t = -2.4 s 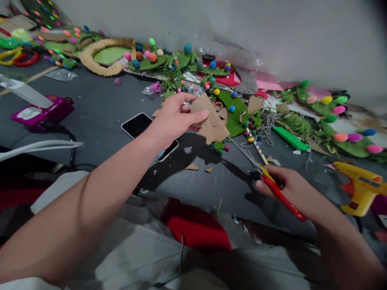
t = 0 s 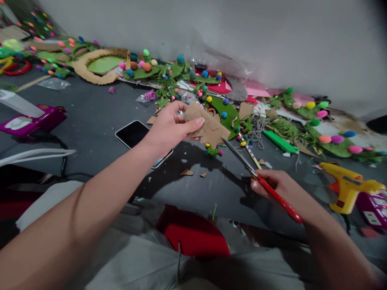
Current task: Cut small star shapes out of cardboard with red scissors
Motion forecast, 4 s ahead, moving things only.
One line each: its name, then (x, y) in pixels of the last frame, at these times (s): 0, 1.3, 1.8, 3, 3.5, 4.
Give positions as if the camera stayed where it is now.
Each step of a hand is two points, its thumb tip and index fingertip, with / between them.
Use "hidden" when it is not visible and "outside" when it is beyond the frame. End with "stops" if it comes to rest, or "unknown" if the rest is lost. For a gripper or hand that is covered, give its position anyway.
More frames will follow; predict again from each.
red-handled scissors: (257, 176) (254, 175) (252, 175) (259, 186) (254, 188) (250, 190)
cardboard piece with star outline: (207, 126) (204, 127) (204, 127) (207, 136) (214, 148) (214, 149)
left hand: (203, 121)/(195, 113) (205, 121)/(196, 115) (205, 122)/(200, 115) (212, 128)/(218, 117) (223, 142)/(223, 133) (222, 143)/(223, 135)
right hand: (244, 185)/(262, 193) (239, 181)/(261, 191) (237, 184)/(261, 191) (250, 201)/(267, 202) unknown

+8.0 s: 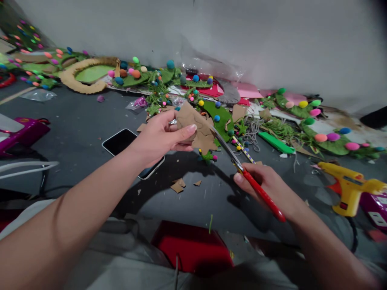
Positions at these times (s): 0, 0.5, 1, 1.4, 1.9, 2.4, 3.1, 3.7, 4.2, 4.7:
cardboard piece with star outline: (195, 128) (196, 130) (197, 131) (194, 128) (194, 126) (203, 136) (204, 137) (207, 140) (207, 141) (210, 144)
left hand: (199, 127)/(195, 121) (199, 129)/(195, 125) (199, 129)/(195, 126) (194, 125)/(195, 120) (196, 124)/(194, 110) (206, 139)/(203, 116) (210, 137)/(205, 134) (211, 141)/(203, 142) (210, 142)/(204, 142) (214, 148)/(203, 148)
right hand: (228, 177)/(251, 187) (224, 173)/(251, 186) (225, 173)/(251, 187) (228, 184)/(253, 190) (228, 187)/(251, 192) (228, 181)/(250, 190) (223, 174)/(248, 190) (227, 179)/(249, 189) (224, 174)/(249, 189) (227, 174)/(249, 189)

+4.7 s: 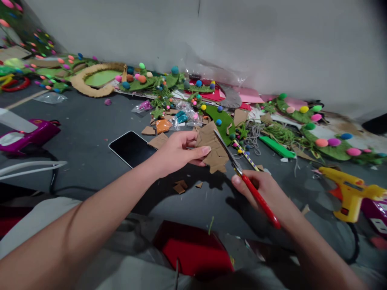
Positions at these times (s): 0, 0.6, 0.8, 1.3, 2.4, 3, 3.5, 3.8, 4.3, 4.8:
cardboard piece with star outline: (212, 147) (211, 148) (214, 152) (213, 152) (200, 141) stops
left hand: (216, 151)/(205, 151) (218, 156)/(207, 152) (220, 159)/(207, 154) (218, 156)/(205, 156) (204, 136)/(202, 127) stops
right hand: (228, 177)/(250, 192) (226, 178)/(249, 190) (225, 176)/(248, 189) (224, 177)/(247, 188) (233, 186)/(254, 192) (231, 187)/(253, 194) (231, 184)/(253, 193) (230, 185)/(252, 194) stops

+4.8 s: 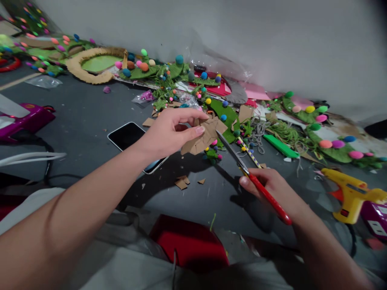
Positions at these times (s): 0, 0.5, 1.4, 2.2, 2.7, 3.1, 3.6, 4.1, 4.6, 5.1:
red-handled scissors: (249, 174) (247, 174) (257, 166) (251, 178) (244, 181) stops
cardboard piece with star outline: (204, 135) (202, 135) (194, 123) (192, 125) (197, 126) (198, 127) stops
left hand: (208, 129)/(210, 123) (205, 130)/(209, 122) (192, 128)/(191, 101) (197, 120)/(188, 110) (204, 123)/(200, 115) (206, 125)/(201, 119) (206, 125)/(200, 119) (206, 125)/(201, 117) (206, 126)/(199, 118) (205, 128)/(200, 118)
right hand: (232, 181)/(257, 190) (229, 178)/(258, 188) (246, 168)/(258, 189) (239, 192)/(253, 193) (230, 194)/(250, 196) (230, 196)/(249, 197) (229, 194)/(250, 198) (227, 191)/(249, 198) (235, 186)/(248, 191) (236, 187)/(249, 194)

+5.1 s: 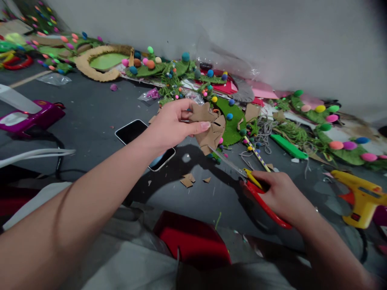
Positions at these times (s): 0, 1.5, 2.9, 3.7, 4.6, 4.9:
red-handled scissors: (248, 180) (261, 172) (258, 170) (260, 171) stops
cardboard piece with star outline: (206, 127) (211, 125) (219, 144) (219, 146) (214, 138) (214, 138)
left hand: (213, 127)/(207, 117) (212, 124)/(202, 120) (230, 144)/(224, 134) (228, 144)/(225, 137) (222, 137)/(215, 128) (222, 138)/(215, 128)
right hand: (242, 187)/(256, 194) (245, 178)/(268, 190) (240, 175)/(261, 187) (240, 173)/(268, 189) (244, 179)/(267, 191) (244, 179)/(267, 191)

